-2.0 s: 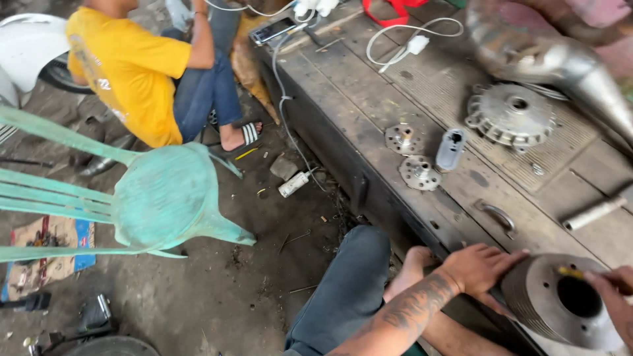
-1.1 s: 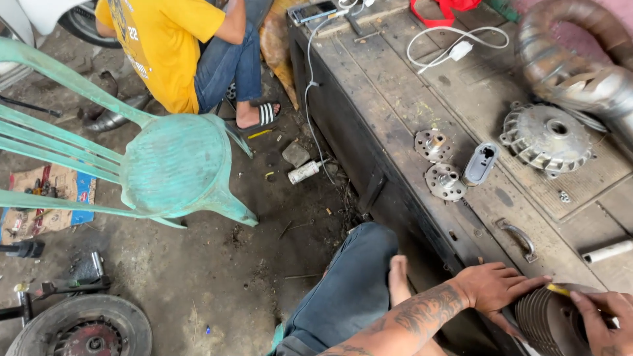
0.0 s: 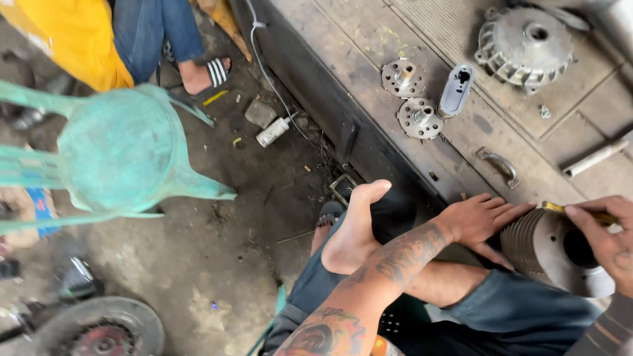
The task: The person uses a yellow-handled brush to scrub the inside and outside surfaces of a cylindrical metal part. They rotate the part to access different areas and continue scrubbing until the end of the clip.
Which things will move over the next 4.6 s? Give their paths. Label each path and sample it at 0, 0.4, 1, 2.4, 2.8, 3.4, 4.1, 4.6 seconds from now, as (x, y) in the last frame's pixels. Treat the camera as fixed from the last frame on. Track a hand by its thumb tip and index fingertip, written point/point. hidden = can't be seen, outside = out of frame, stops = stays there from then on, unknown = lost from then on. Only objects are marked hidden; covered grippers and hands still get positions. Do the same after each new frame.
finned metal engine cylinder: (556, 251) (548, 249) (543, 246) (537, 246) (546, 245) (550, 246) (544, 242) (539, 242)
yellow-handled brush: (596, 217) (603, 226) (614, 229) (601, 236) outside outside (604, 234) outside
left hand: (507, 270)/(534, 201) (498, 269)/(528, 201) (494, 268)/(524, 200) (493, 268)/(523, 199) stops
right hand: (572, 207)/(573, 209) (556, 218)/(561, 220) (562, 217)/(569, 216) (561, 211)/(566, 214) (600, 217)/(606, 225) (598, 218)/(607, 226) (552, 220)/(559, 227) (597, 216)/(610, 226)

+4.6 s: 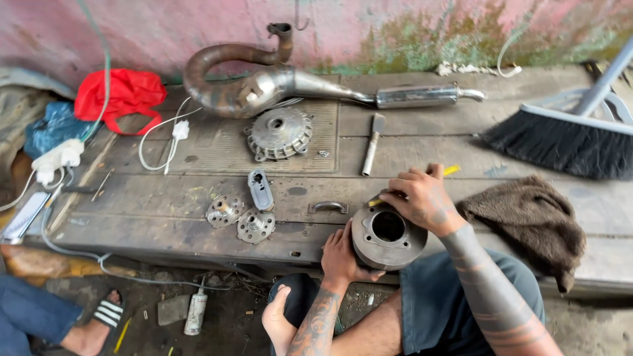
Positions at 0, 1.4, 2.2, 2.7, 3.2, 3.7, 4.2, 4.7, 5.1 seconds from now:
yellow-handled brush: (413, 187) (383, 204) (408, 187) (381, 207) (408, 188) (385, 206) (399, 194) (396, 195) (407, 193)
right hand: (382, 197)/(393, 196) (347, 220)/(366, 219) (372, 197)/(388, 198) (346, 225)/(361, 223) (369, 202)/(382, 200) (351, 226)/(368, 223) (359, 209)/(375, 208) (363, 209)/(377, 206) (371, 202)/(385, 200)

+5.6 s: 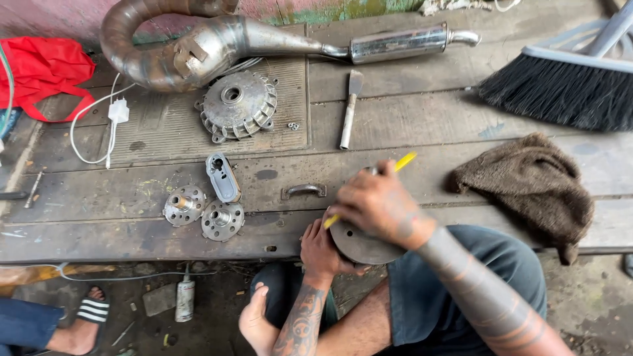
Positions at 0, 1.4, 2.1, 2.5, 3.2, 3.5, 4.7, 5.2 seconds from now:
finned metal engine cylinder: (369, 227) (371, 225) (372, 221) (371, 224) (368, 226) (365, 227) (366, 216) (361, 217)
yellow-handled brush: (370, 190) (393, 172) (394, 166) (381, 173) (367, 182) (371, 180) (443, 151) (421, 221)
left hand: (370, 271)/(329, 211) (368, 270)/(329, 208) (367, 271)/(332, 203) (368, 270)/(334, 201) (367, 268)/(328, 203) (367, 271)/(325, 201) (368, 260)/(322, 205) (362, 260)/(320, 203)
right hand: (329, 208)/(349, 205) (353, 185)/(366, 184) (352, 174)/(372, 179) (338, 189)/(357, 193) (334, 199)/(353, 201) (333, 203)/(349, 201) (449, 119)/(430, 146) (413, 212)/(402, 191)

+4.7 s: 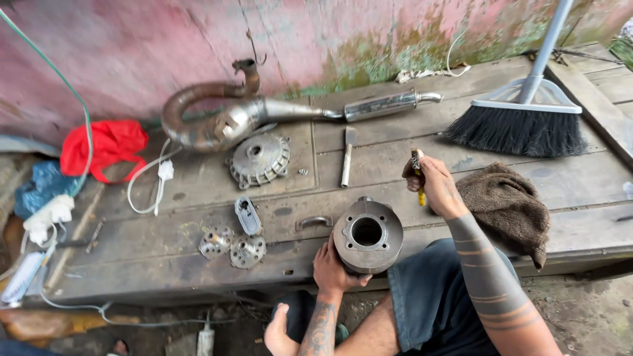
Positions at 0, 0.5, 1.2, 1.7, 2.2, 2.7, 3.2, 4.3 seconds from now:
yellow-handled brush: (418, 178) (406, 231) (436, 247) (421, 270) (428, 290) (419, 271) (439, 266) (431, 205)
left hand: (373, 276)/(332, 232) (368, 277)/(330, 231) (370, 277)/(331, 232) (372, 280)/(332, 234) (348, 281)/(315, 254) (385, 221)/(362, 201) (382, 220)/(362, 202) (378, 222)/(361, 203)
right hand: (419, 154)/(408, 175) (399, 223)/(389, 209) (408, 243)/(400, 235) (392, 268)/(383, 258) (404, 293)/(409, 291) (398, 279)/(398, 275) (412, 271)/(413, 267) (418, 199)/(413, 190)

